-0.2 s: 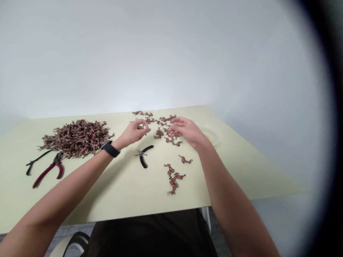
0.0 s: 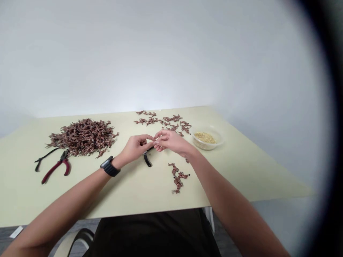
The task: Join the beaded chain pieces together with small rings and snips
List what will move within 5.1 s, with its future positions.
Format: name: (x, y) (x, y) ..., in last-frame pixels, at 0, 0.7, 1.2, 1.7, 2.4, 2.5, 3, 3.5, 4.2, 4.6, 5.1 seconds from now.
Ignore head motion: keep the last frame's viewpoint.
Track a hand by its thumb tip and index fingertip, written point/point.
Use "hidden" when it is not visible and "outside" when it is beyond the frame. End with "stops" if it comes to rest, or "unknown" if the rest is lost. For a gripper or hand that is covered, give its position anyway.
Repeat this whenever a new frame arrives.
reddish-brown beaded chain piece: (152, 143) (145, 150) (147, 147) (148, 147) (148, 144) (148, 144) (146, 137) (151, 140) (151, 142) (151, 142) (151, 146)
left hand: (154, 142)/(154, 141) (151, 149)/(152, 154) (152, 146)/(154, 146) (152, 146)/(154, 144) (151, 142)/(151, 145) (151, 141)/(151, 144) (147, 139)/(149, 140) (151, 143)/(150, 143) (153, 143)/(156, 144) (153, 144)/(155, 146) (156, 150)/(153, 153)
right hand: (156, 141)/(157, 138) (151, 146)/(151, 144) (151, 145)/(151, 146) (151, 146)/(152, 145) (154, 138)/(156, 138) (154, 138)/(156, 139) (153, 139)/(154, 140) (153, 139)/(153, 140) (154, 139)/(153, 140) (154, 141)/(154, 142) (151, 146)/(152, 143)

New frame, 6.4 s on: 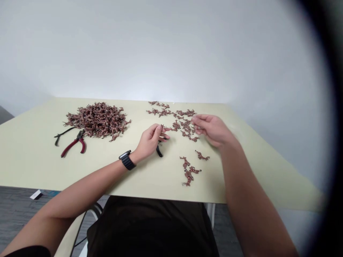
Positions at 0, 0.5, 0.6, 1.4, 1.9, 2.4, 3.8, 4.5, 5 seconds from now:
small gold ring: (192, 118) (171, 127) (170, 128) (170, 128) (165, 130) stops
left hand: (163, 126)/(165, 133) (162, 123)/(164, 132) (162, 124)/(165, 132) (160, 124)/(164, 131) (168, 132)/(166, 132) (168, 134)/(168, 131) stops
right hand: (193, 120)/(193, 121) (172, 126)/(172, 129) (171, 126)/(170, 129) (172, 125)/(171, 127) (167, 131)/(167, 133) (166, 130)/(167, 132) (168, 130)/(168, 133) (169, 131)/(168, 132) (165, 130)/(168, 133)

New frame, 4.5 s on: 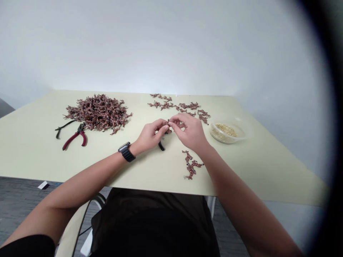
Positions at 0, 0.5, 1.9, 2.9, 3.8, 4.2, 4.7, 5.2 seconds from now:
black-handled pliers: (161, 143) (161, 143) (161, 143) (175, 116) (173, 125) (184, 117) (177, 122) (177, 123)
reddish-brown beaded chain piece: (168, 125) (168, 123) (169, 125) (159, 118) (167, 125) (164, 121) stops
left hand: (170, 127)/(170, 129) (168, 128)/(168, 126) (169, 130)/(169, 130) (158, 115)/(161, 120) (166, 123)/(171, 126) (165, 121)/(167, 122) (161, 116)/(164, 125) (162, 117)/(164, 126)
right hand: (172, 124)/(170, 125) (167, 123)/(170, 126) (171, 125)/(172, 129) (188, 114)/(186, 123) (169, 131)/(172, 124) (179, 116)/(181, 121) (175, 124)/(176, 119) (175, 124)/(175, 122)

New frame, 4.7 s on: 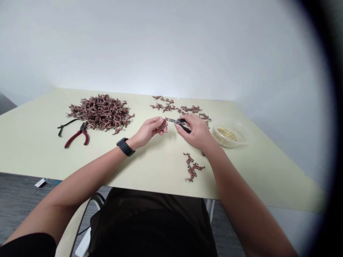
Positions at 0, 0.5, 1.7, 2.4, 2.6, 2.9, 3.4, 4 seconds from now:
right hand: (178, 126)/(179, 121) (177, 126)/(177, 124) (175, 127)/(176, 123) (174, 126)/(176, 132) (174, 125)/(174, 133) (176, 126)/(178, 123) stops

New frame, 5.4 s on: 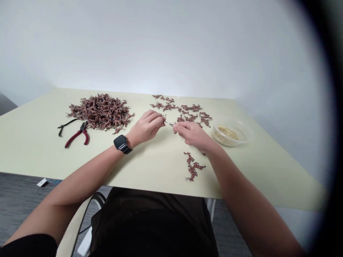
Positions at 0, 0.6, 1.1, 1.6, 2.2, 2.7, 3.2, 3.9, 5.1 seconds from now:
black-handled pliers: (175, 126) (180, 126) (181, 127) (183, 123) (181, 126) (177, 124) (181, 125) (176, 126) (182, 125)
left hand: (167, 128)/(164, 125) (164, 120)/(164, 129) (167, 126)/(164, 126) (165, 121)/(165, 127) (166, 122)/(166, 130) (167, 125)/(167, 121) (166, 121)/(166, 128) (167, 126)/(168, 123) (166, 121)/(167, 128)
right hand: (174, 125)/(177, 135) (177, 128)/(177, 124) (175, 127)/(177, 132) (179, 124)/(180, 124) (177, 128)/(178, 127) (176, 123)/(178, 132) (177, 128)/(177, 125) (175, 124)/(177, 135) (178, 127)/(178, 126)

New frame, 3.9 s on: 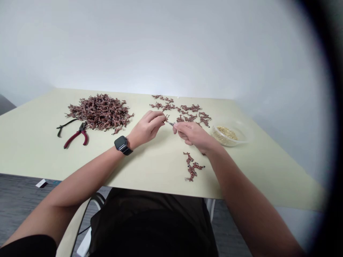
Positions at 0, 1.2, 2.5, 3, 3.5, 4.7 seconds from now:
left hand: (166, 126)/(167, 123) (165, 121)/(167, 128) (162, 123)/(165, 120) (166, 123)/(166, 125) (167, 125)/(165, 124) (167, 126)/(165, 131)
right hand: (174, 125)/(176, 135) (177, 127)/(178, 126) (174, 125)/(175, 133) (176, 127)/(176, 122) (176, 126)/(176, 128) (176, 128)/(177, 124)

